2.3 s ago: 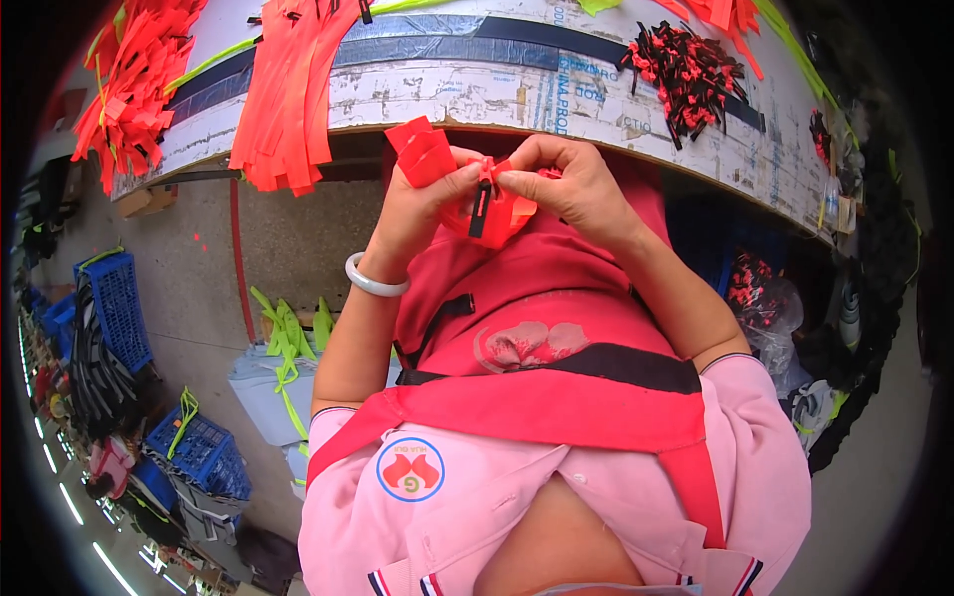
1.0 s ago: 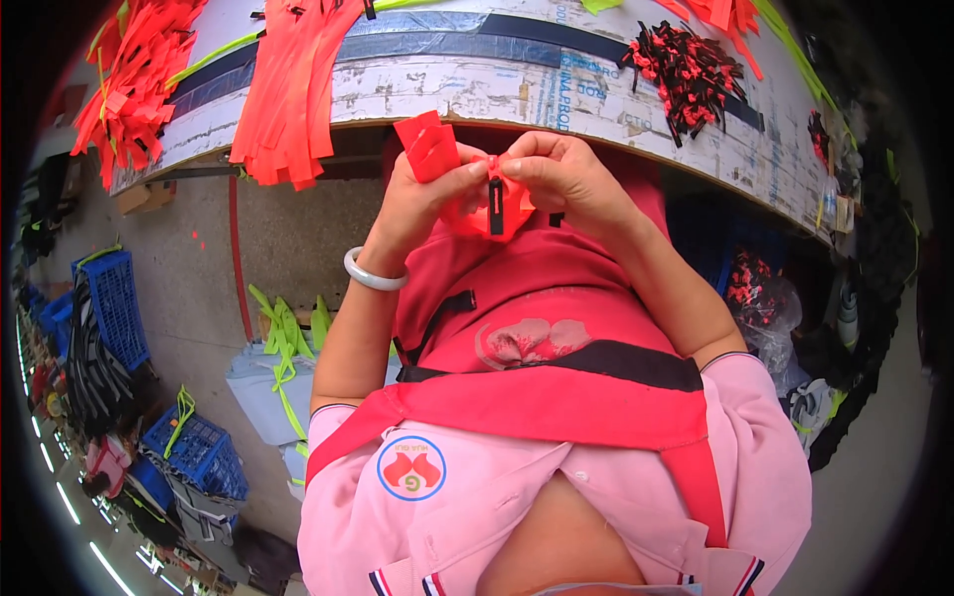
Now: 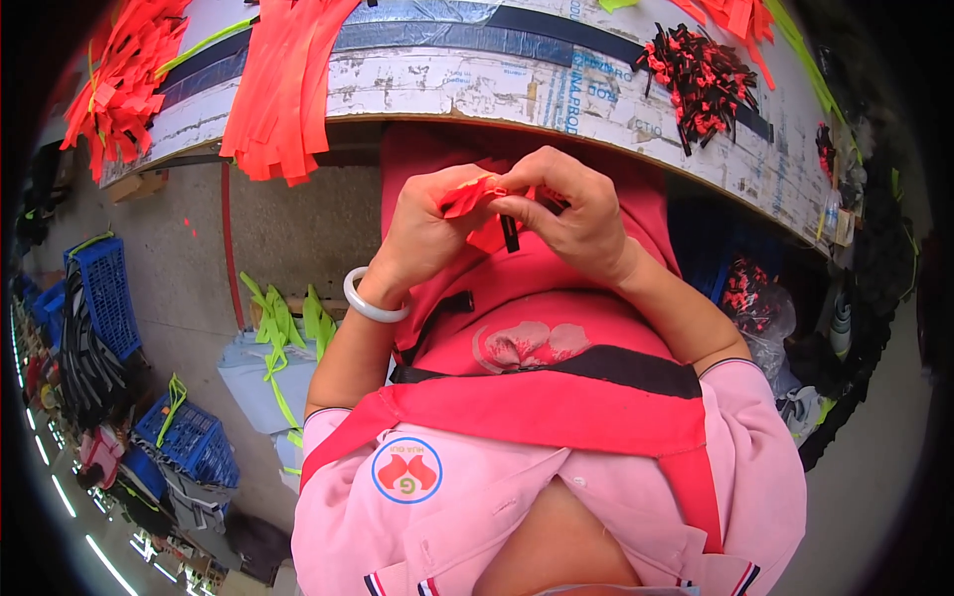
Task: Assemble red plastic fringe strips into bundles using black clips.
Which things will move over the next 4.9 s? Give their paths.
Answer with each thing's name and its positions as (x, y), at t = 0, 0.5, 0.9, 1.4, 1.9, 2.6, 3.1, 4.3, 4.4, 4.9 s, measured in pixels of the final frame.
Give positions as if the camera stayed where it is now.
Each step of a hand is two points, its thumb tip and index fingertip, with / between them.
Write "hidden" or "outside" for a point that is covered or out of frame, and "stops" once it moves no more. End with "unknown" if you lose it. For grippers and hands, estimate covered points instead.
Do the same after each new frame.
bundle of red strips: (474, 203) (474, 209) (480, 208) (489, 187) (527, 188) (503, 180) (486, 179) (469, 201) (477, 200) (492, 207)
black clip: (510, 231) (513, 226) (515, 227) (526, 190) (541, 161) (508, 181) (503, 212) hidden hidden hidden
left hand: (496, 205)/(502, 193) (500, 199)/(504, 181) (505, 198)/(512, 182) (509, 166)/(515, 162) (530, 142)/(542, 143) (515, 144)/(518, 141) (514, 164)/(512, 167) (468, 163)/(463, 152) (480, 172)/(474, 151) (506, 195)/(502, 152)
right hand: (501, 206)/(506, 185) (501, 200)/(508, 181) (505, 198)/(512, 182) (528, 155)/(523, 165) (543, 125)/(548, 133) (546, 148)/(544, 165) (511, 196)/(511, 184) (453, 133)/(442, 132) (460, 156)/(450, 148) (482, 174)/(470, 162)

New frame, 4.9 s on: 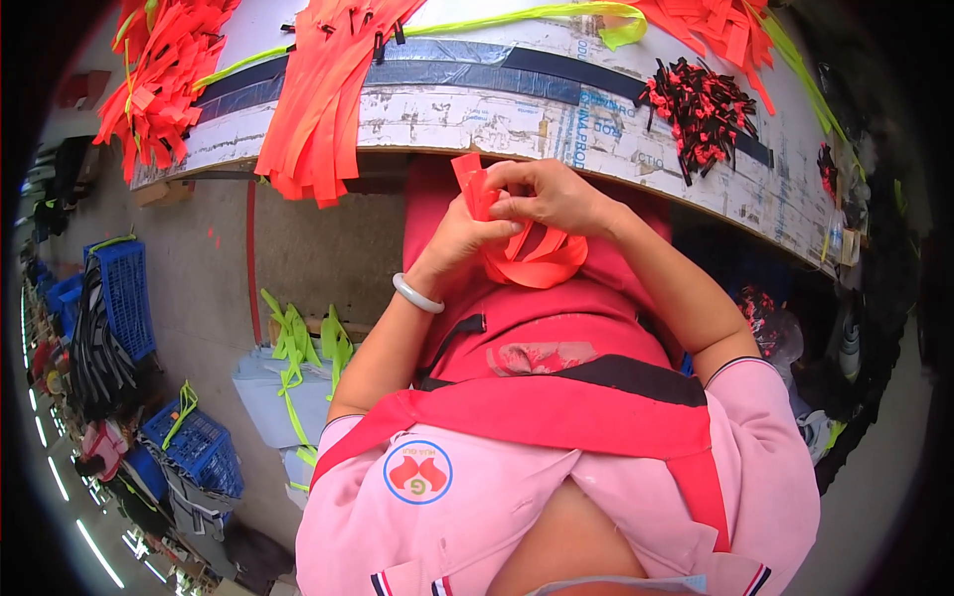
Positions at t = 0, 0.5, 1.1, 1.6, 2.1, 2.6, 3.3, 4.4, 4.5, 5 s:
bundle of red strips: (507, 235) (497, 221) (492, 207) (509, 219) (499, 228) (503, 230) (499, 232) (500, 238) (501, 237) (494, 224)
black clip: hidden hidden hidden hidden (529, 202) (545, 219) (538, 215) (546, 239) (550, 241) (539, 222)
left hand: (519, 225)/(517, 184) (495, 192)/(511, 183) (507, 180)/(506, 169) (524, 203)/(522, 196) (514, 199)/(520, 197) (528, 215)/(532, 207) (518, 216)/(523, 210) (517, 210)/(525, 217) (519, 210)/(527, 218) (512, 201)/(517, 194)
right hand: (498, 205)/(487, 193) (507, 157)/(496, 153) (522, 175)/(523, 184) (525, 195)/(524, 205) (555, 185)/(532, 178) (551, 189)/(536, 180) (540, 196)/(525, 196) (530, 196)/(529, 199) (529, 198)/(529, 200) (544, 187)/(537, 196)

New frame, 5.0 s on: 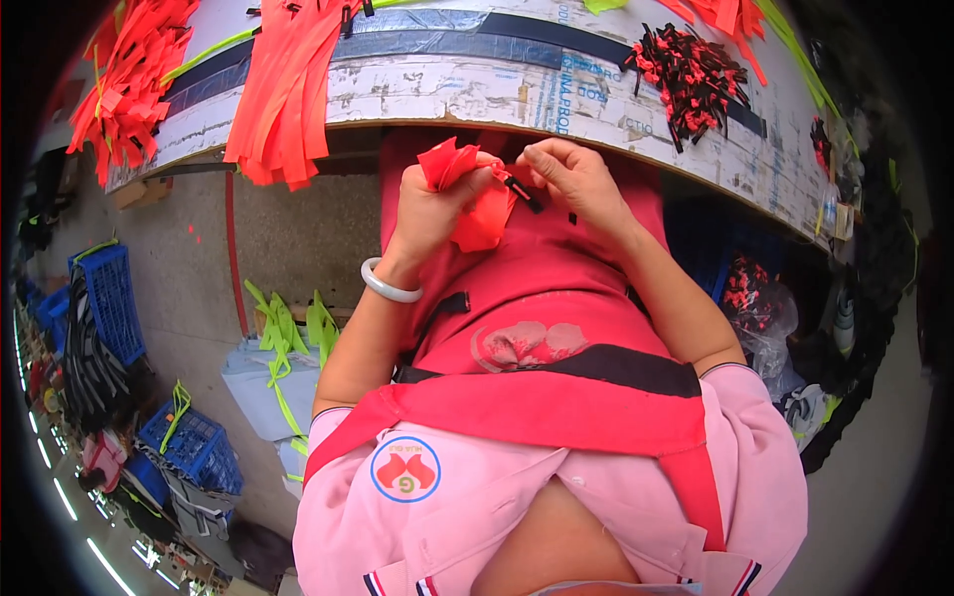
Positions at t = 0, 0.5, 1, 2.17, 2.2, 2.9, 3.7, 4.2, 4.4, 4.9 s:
black clip: (520, 192) (490, 205) (491, 212) (492, 221) (494, 222) (513, 160) (513, 188) (512, 206) (512, 214) (511, 220)
left hand: (490, 172)/(495, 163) (477, 168)/(482, 162) (478, 170)/(486, 166) (477, 178)/(485, 177) (477, 179)/(485, 178) (489, 177)/(488, 164) (482, 179)/(480, 172) (482, 181)/(484, 180) (487, 185)/(489, 182) (489, 187)/(493, 183)
right hand: (524, 155)/(517, 166) (513, 169)/(509, 168) (508, 178)/(511, 178) (503, 186)/(509, 186) (503, 187)/(509, 187) (505, 166)/(501, 161) (486, 185)/(488, 164) (489, 188)/(493, 169) stops

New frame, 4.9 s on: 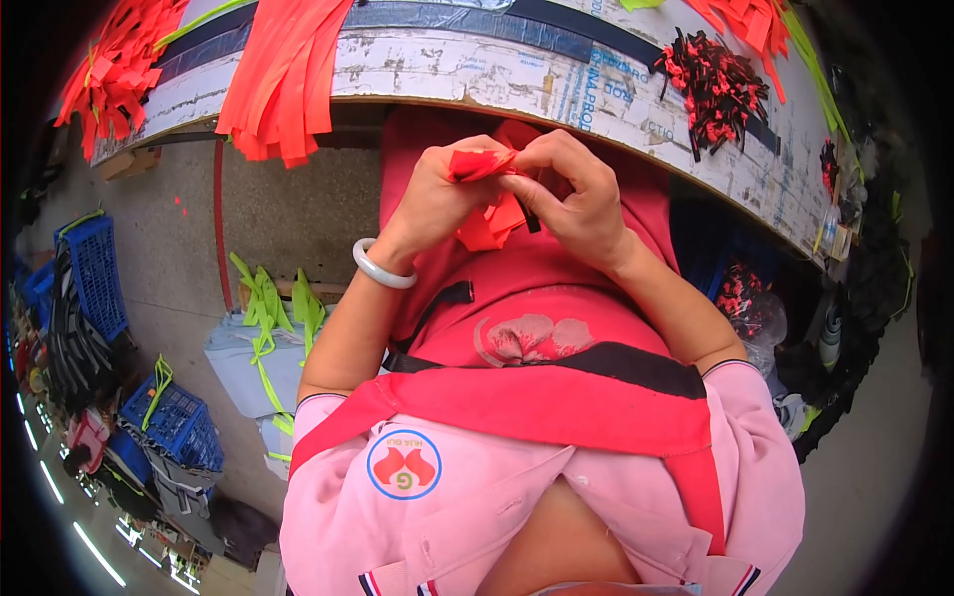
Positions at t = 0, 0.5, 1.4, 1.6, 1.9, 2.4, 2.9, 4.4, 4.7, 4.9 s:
bundle of red strips: (481, 197) (492, 183) (530, 187) (527, 184) (508, 182) (473, 161) (464, 200) (489, 179) (494, 190) (496, 193)
black clip: (529, 216) (540, 189) (530, 154) (531, 157) (515, 188) (499, 210) outside hidden hidden hidden
single red strip: hidden hidden hidden hidden hidden (523, 163) outside hidden hidden hidden
left hand: (508, 179)/(512, 175) (518, 165)/(523, 161) (536, 132)/(549, 135) (534, 130)/(547, 134) (526, 148)/(528, 144) (497, 128)/(501, 125) (432, 150)/(440, 145) (484, 128)/(504, 136) (491, 150)/(505, 158) (499, 153)/(514, 158)
right hand: (512, 183)/(516, 166) (532, 167)/(534, 159) (549, 115)/(557, 120) (554, 120)/(555, 125) (540, 158)/(544, 157) (520, 191)/(522, 177) outside (515, 132)/(510, 131) (534, 129)/(513, 123) (524, 150)/(516, 144)

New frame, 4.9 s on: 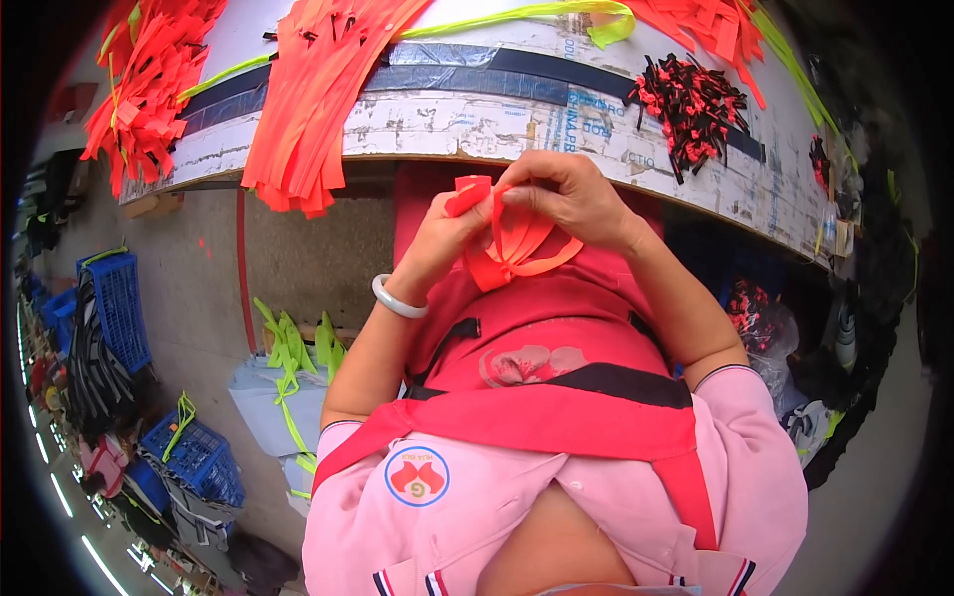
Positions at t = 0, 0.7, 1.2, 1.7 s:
left hand: (492, 199)/(506, 202) (513, 207)/(512, 209) (503, 210)/(499, 216) (501, 214)/(494, 216)
right hand: (511, 195)/(505, 190) (524, 207)/(520, 214) (517, 212)/(519, 221) (509, 211)/(513, 225)

